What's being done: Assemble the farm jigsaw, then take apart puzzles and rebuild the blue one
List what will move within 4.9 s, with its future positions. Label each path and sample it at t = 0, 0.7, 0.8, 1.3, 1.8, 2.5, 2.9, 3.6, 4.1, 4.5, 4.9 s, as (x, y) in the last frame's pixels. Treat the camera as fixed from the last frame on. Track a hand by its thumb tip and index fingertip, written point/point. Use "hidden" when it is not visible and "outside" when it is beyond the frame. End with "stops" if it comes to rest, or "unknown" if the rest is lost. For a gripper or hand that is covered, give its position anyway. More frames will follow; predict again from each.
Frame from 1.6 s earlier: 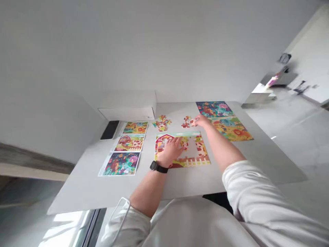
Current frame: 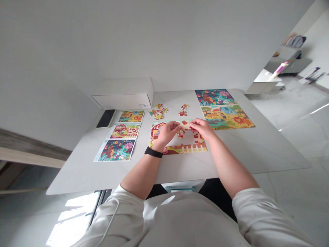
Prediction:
pink and brown cow-patterned jigsaw piece: (186, 125) (191, 122) (189, 124) (186, 126) (192, 123) (187, 132) (187, 128) (175, 117) (188, 126) (190, 136) (190, 139)
left hand: (180, 127)/(180, 126) (179, 126)/(179, 123) (179, 127)/(180, 124) (180, 128)/(180, 125) (178, 126)/(178, 123) (181, 130)/(183, 126) (181, 128)/(180, 128) (173, 121)/(170, 122) (184, 130)/(181, 131) (186, 134)/(185, 133) (189, 138)/(187, 138)
right hand: (188, 124)/(190, 125) (191, 124)/(196, 123) (190, 125)/(195, 124) (187, 128)/(191, 127) (193, 120)/(195, 121) (189, 130)/(186, 124) (192, 124)/(190, 120) (200, 116)/(199, 116) (189, 128)/(190, 126) (190, 137)/(191, 134) (192, 138)/(193, 136)

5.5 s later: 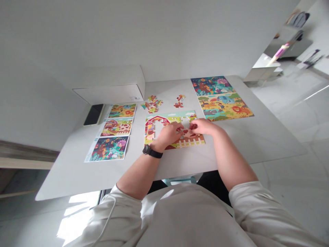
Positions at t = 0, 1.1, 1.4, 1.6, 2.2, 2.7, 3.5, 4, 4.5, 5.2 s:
yellow-green and brown jigsaw piece: (180, 98) (180, 98) (180, 98) (180, 98) (180, 98) (180, 98) (182, 99) (189, 96) (174, 113) (169, 122)
left hand: (183, 133)/(184, 131) (182, 136)/(183, 132) (182, 137)/(183, 133) (181, 132)/(182, 128) (142, 116)/(145, 119) (136, 112)/(140, 120) (139, 112)/(143, 120) (140, 113)/(144, 121) (161, 116)/(160, 117) (164, 122)/(164, 126)
right hand: (191, 133)/(190, 131) (192, 133)/(192, 131) (191, 134)/(192, 131) (190, 125)/(193, 128) (194, 111)/(197, 120) (189, 101)/(190, 100) (181, 105)/(182, 99) (191, 97)/(192, 97) (178, 112)/(180, 115) (174, 124)/(173, 123)

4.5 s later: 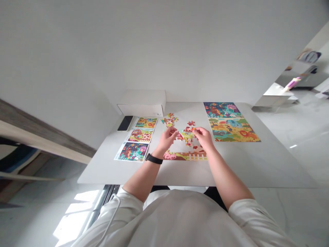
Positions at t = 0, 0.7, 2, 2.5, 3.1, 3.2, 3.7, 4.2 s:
yellow-green and brown jigsaw piece: (189, 130) (183, 137) (184, 142) stops
left hand: (178, 131)/(177, 132) (180, 136)/(178, 140) (179, 145)/(182, 142) (179, 145)/(183, 142) (180, 145)/(183, 142) (180, 145)/(183, 142) (180, 146)/(183, 141) (168, 134)/(169, 131)
right hand: (192, 129)/(193, 132) (187, 139)/(186, 138) (192, 136)/(191, 133) (192, 137)/(189, 136) (187, 145)/(183, 144) (187, 144)/(183, 144) (188, 142)/(184, 143) (189, 140)/(186, 141)

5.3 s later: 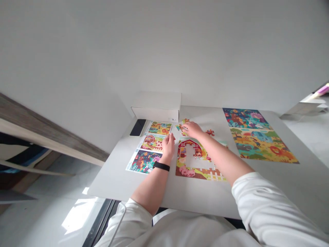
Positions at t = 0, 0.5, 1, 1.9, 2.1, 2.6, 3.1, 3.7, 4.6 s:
teal and green jigsaw piece: (178, 128) (179, 127) (195, 127) (211, 152) (209, 155) (206, 155) (204, 157) (200, 160) (201, 159)
left hand: (172, 133)/(174, 141) (171, 132)/(173, 140) (175, 134)/(176, 137) (203, 161)/(204, 154) (204, 163)/(206, 155) (201, 160)/(203, 155) (200, 162)/(202, 155) (198, 165)/(200, 160) (197, 164)/(199, 158)
right hand: (183, 130)/(181, 129) (181, 131)/(177, 125) (197, 127)/(198, 125) (216, 155)/(214, 151) (214, 157)/(212, 153) (212, 159)/(211, 151) (208, 163)/(206, 159) (205, 166)/(202, 164) (205, 164)/(202, 164)

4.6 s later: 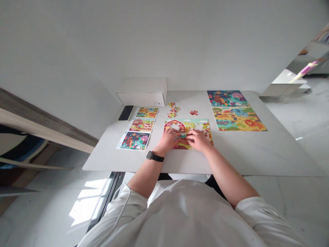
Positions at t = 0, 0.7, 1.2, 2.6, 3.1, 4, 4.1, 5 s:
red barn jigsaw piece with white stripe: (177, 109) (177, 109) (177, 109) (177, 109) (175, 109) (192, 123) (193, 123) (186, 127)
left hand: (180, 139)/(182, 135) (180, 140)/(183, 136) (181, 140)/(183, 136) (169, 117)/(168, 114) (173, 112)/(171, 109) (187, 130)/(188, 121) (187, 130)/(187, 122) (184, 126)/(181, 127)
right hand: (188, 140)/(185, 140) (188, 140)/(185, 141) (188, 141)/(185, 142) (204, 120)/(201, 120) (205, 118)/(202, 119) (194, 124)/(195, 128) (196, 123)/(197, 127) (191, 129)/(190, 124)

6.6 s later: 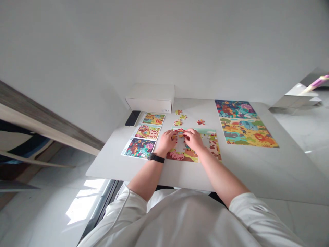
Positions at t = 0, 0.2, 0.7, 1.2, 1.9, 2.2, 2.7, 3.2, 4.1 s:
left hand: (175, 138)/(177, 135) (175, 138)/(177, 135) (175, 138)/(178, 135) (175, 138)/(178, 135) (178, 141)/(183, 136) (179, 141)/(184, 137) (185, 145)/(188, 138) (186, 143)/(189, 136) (170, 127)/(171, 126)
right hand: (186, 137)/(182, 135) (185, 137)/(182, 135) (184, 137)/(181, 136) (185, 138)/(181, 137) (184, 142)/(180, 139) (191, 135)/(187, 133) (190, 138)/(187, 137) (190, 137)/(187, 135) (207, 124)/(206, 121)

